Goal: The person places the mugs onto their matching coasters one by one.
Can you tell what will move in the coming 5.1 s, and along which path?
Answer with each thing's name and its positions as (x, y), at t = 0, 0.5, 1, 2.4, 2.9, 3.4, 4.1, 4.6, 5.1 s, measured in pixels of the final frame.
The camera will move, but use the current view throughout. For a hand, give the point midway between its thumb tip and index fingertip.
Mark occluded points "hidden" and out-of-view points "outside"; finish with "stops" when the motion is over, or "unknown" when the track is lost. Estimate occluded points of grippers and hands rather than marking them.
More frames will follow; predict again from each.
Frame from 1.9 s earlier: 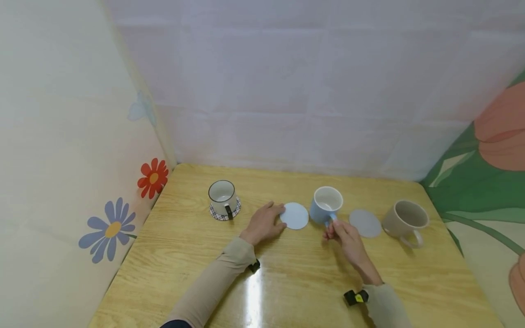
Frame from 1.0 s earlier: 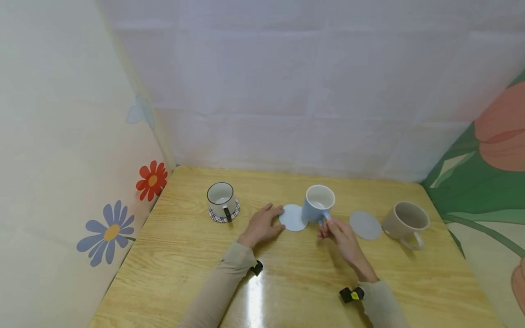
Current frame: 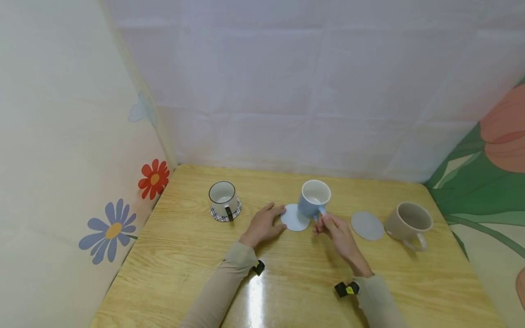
light blue mug: (313, 200) (311, 200) (307, 201) (301, 205) stops
right hand: (326, 223) (324, 223) (319, 224) (311, 227) (309, 229) stops

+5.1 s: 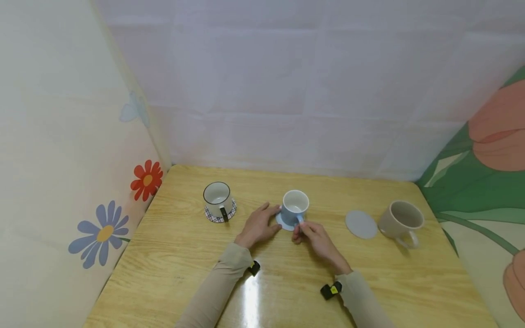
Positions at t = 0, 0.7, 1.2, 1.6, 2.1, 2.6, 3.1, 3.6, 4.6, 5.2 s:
left hand: (285, 218) (284, 218) (283, 214) (282, 206) (287, 201) (294, 199) (303, 196) (316, 199) (343, 204) (352, 208)
right hand: (302, 230) (303, 230) (312, 228) (323, 224) (332, 222) (349, 220) (373, 215) (391, 213) (411, 216) (416, 219)

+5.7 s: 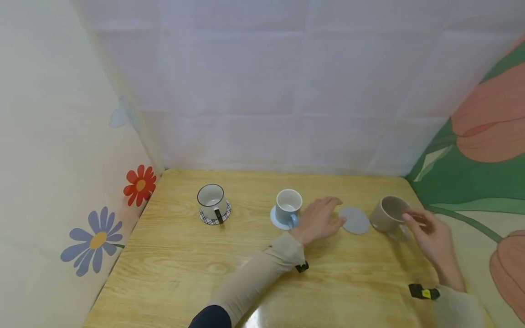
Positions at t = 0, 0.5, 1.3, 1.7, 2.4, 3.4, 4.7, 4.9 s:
left hand: (350, 212) (352, 210) (351, 213) (353, 218) (352, 223) stops
right hand: (414, 216) (420, 220) (419, 227) (416, 229) (417, 235) (408, 235) stops

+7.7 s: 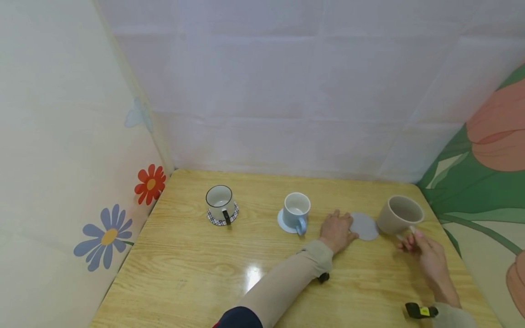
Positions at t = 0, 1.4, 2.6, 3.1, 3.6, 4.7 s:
large taupe mug: (400, 216) (397, 216) (391, 215) (389, 214) (384, 214) (379, 215)
right hand: (420, 240) (418, 243) (411, 240) (410, 239) (406, 239) (397, 239)

